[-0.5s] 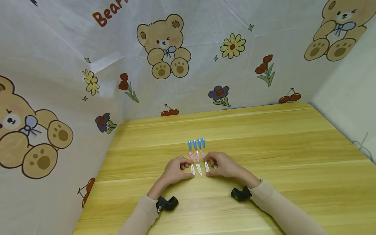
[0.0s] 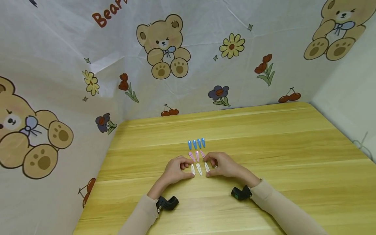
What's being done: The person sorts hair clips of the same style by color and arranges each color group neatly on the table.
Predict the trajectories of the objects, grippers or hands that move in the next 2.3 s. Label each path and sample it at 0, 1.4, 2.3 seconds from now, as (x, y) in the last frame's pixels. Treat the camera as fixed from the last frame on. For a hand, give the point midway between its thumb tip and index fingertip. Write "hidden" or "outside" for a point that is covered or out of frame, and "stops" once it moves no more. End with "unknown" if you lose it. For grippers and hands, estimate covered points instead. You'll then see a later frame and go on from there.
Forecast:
right hand: (208, 169) (218, 169) (212, 168)

